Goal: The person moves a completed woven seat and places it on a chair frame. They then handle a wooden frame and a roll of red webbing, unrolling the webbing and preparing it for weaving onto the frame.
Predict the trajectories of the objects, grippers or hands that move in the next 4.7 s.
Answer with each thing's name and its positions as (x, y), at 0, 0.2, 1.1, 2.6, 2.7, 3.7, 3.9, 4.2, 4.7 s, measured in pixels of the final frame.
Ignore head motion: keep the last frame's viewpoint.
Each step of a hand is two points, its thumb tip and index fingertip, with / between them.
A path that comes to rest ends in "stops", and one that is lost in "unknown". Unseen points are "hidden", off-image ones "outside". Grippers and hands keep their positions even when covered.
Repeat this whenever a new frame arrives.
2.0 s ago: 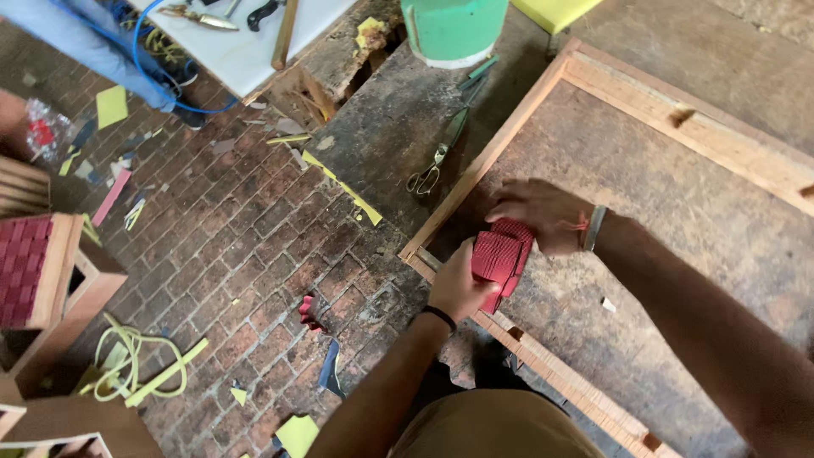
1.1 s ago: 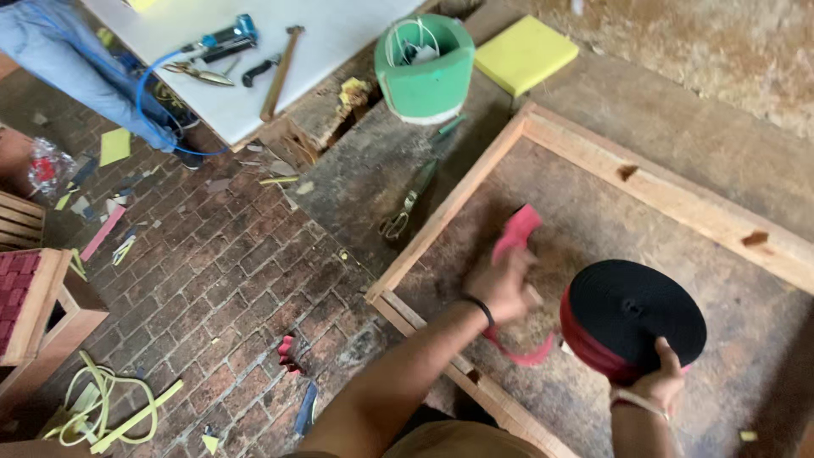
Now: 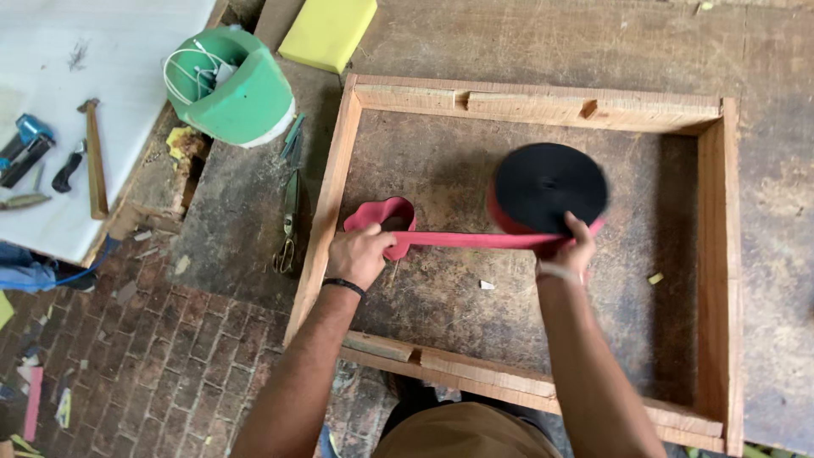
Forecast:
roll of red webbing with black sides: (548, 191) (607, 242) (618, 262) (612, 257) (598, 264) (596, 299) (588, 263) (585, 249) (579, 220)
left hand: (374, 248)/(386, 246) (334, 240)/(347, 232) (393, 245)/(384, 242) (497, 311)/(502, 309) (446, 306)/(448, 300) (504, 328)/(500, 317) (344, 290)/(330, 284) (534, 321)/(532, 301) (366, 282)/(347, 268)
right hand: (568, 213)/(565, 201) (585, 269)/(572, 257) (605, 223)/(652, 212) (563, 272)/(587, 255) (536, 290)/(522, 265) (559, 340)/(528, 302) (567, 239)/(595, 221) (590, 284)/(556, 250) (611, 210)/(620, 195)

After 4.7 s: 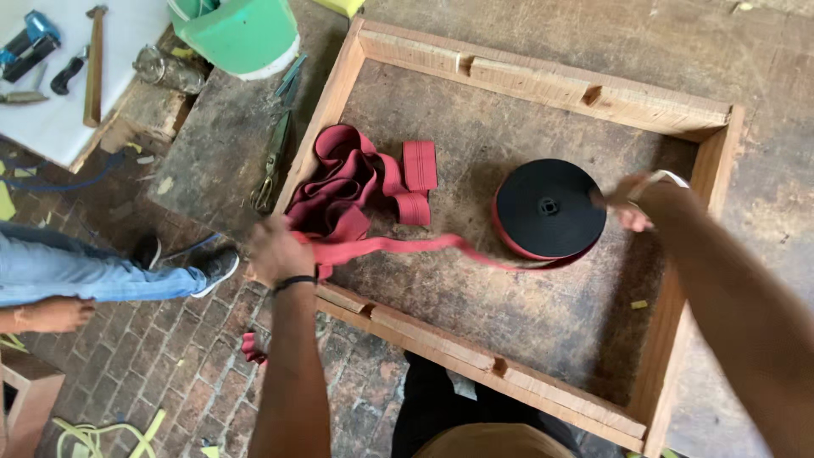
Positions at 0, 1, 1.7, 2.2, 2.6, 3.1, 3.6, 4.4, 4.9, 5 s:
roll of red webbing with black sides: (548, 210) (544, 233) (551, 264) (561, 235) (561, 242) (569, 235) (582, 216) stops
left hand: (330, 237)/(313, 220) (507, 291)/(502, 276) (521, 310)/(523, 291) (468, 253)/(478, 236) (395, 227)/(384, 215) (450, 283)/(434, 244) (347, 262)/(302, 213) (67, 397)/(15, 391) (392, 288)/(365, 249) (369, 278)/(345, 256)
right hand: (589, 209)/(603, 195) (518, 254)/(489, 222) (526, 260)/(511, 219) (539, 242)/(530, 211) (585, 211)/(610, 178) (550, 217)/(583, 184) (390, 282)/(410, 221) (308, 383)/(290, 346) (530, 232)/(542, 191) (547, 235)/(562, 173)

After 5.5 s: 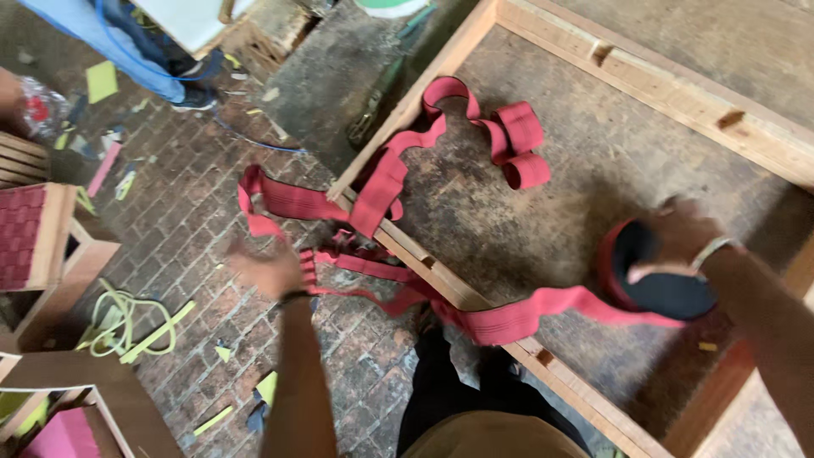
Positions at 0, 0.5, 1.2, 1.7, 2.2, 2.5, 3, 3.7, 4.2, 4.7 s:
roll of red webbing with black sides: (658, 268) (587, 233) (532, 230) (563, 224) (560, 184) (559, 183) (545, 256) (612, 193) (596, 201) (559, 168)
left hand: (272, 240)/(267, 237) (531, 323)/(526, 306) (441, 258)/(438, 241) (455, 284)/(466, 274) (494, 282)/(495, 248) (431, 257)/(430, 244) (504, 289)/(494, 282) (386, 277)/(399, 257) (501, 299)/(489, 258) (225, 258)/(203, 252)
right hand: (631, 285)/(629, 216) (593, 209)/(634, 196) (532, 243)/(507, 206) (547, 218)/(573, 174) (541, 227)/(519, 187) (529, 221)/(509, 188) (542, 285)/(502, 245) (580, 192)/(586, 156) (550, 242)/(531, 211) (609, 144)/(643, 108)

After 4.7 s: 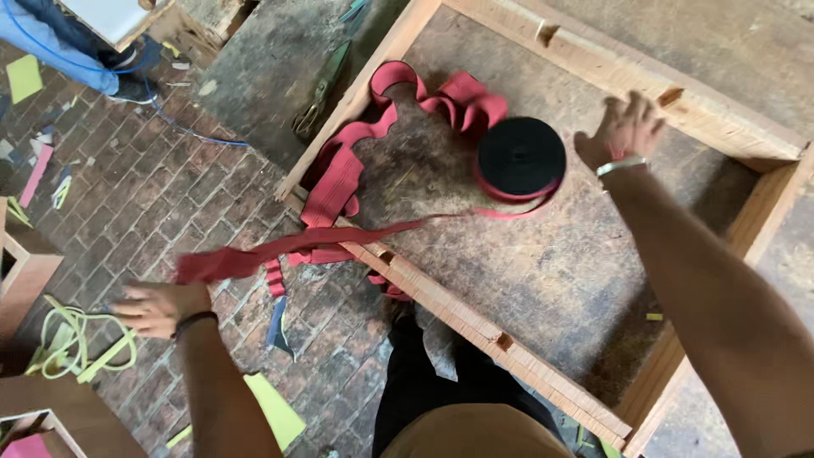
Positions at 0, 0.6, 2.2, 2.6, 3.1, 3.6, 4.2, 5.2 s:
roll of red webbing with black sides: (520, 159) (462, 144) (478, 199) (477, 233) (507, 190) (475, 159) (447, 186) (457, 245)
left hand: (175, 276)/(149, 271) (423, 247)/(425, 234) (247, 263)/(237, 261) (459, 297)/(450, 273) (249, 234)/(223, 235) (462, 259)/(457, 224) (200, 304)/(199, 298) (435, 241)/(435, 205)
right hand: (567, 133)/(599, 96) (473, 214)/(472, 194) (448, 221)/(446, 196) (470, 272)/(434, 236) (534, 181)/(569, 127) (463, 210)/(470, 166) (468, 223)/(447, 156) (452, 228)/(474, 201)

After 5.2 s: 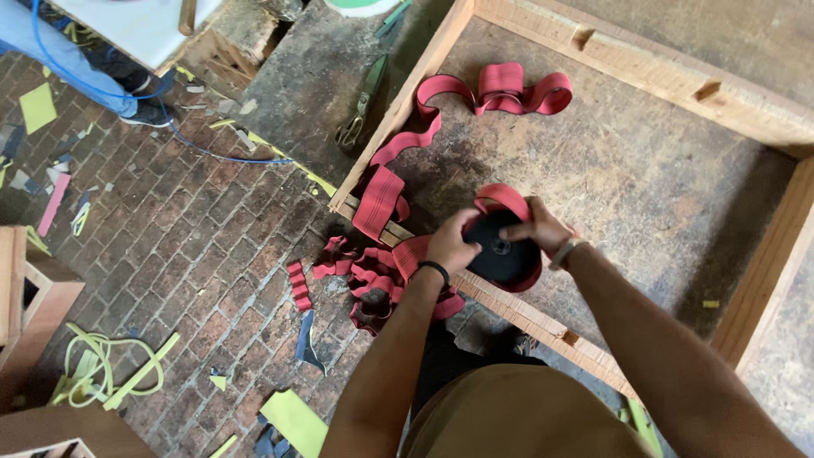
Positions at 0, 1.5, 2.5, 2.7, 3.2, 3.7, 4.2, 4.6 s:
roll of red webbing with black sides: (501, 247) (554, 102) (427, 171) (398, 180) (529, 118) (429, 181) (588, 139) (510, 177)
left hand: (477, 244)/(475, 209) (316, 309)/(277, 279) (382, 280)/(357, 237) (432, 264)/(424, 253) (293, 311)/(281, 288) (429, 263)/(428, 242) (326, 287)/(310, 260) (464, 256)/(466, 240)
right hand: (498, 229)/(513, 202) (557, 134)/(551, 97) (441, 201)/(445, 156) (421, 201)/(429, 153) (523, 140)/(536, 110) (446, 207)/(471, 158) (580, 156)/(593, 137) (525, 203)/(541, 170)

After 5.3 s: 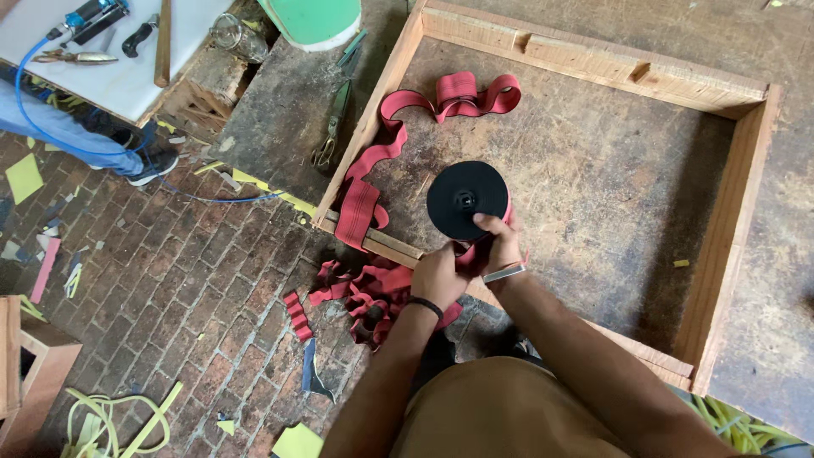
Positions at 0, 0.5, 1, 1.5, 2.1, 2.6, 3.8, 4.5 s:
roll of red webbing with black sides: (468, 201) (550, 183) (505, 157) (531, 174) (582, 124) (485, 162) (519, 193) (577, 183)
left hand: (474, 271)/(462, 253) (378, 279)/(367, 275) (423, 272)/(418, 270) (443, 278)/(425, 241) (333, 293)/(337, 267) (477, 258)/(471, 228) (426, 257)/(405, 224) (412, 264)/(397, 229)
right hand: (487, 217)/(495, 189) (548, 188)/(544, 172) (527, 169)/(524, 144) (536, 192)/(532, 169) (596, 141)/(594, 113) (505, 184)/(500, 156) (526, 216)/(520, 191) (574, 194)/(576, 175)

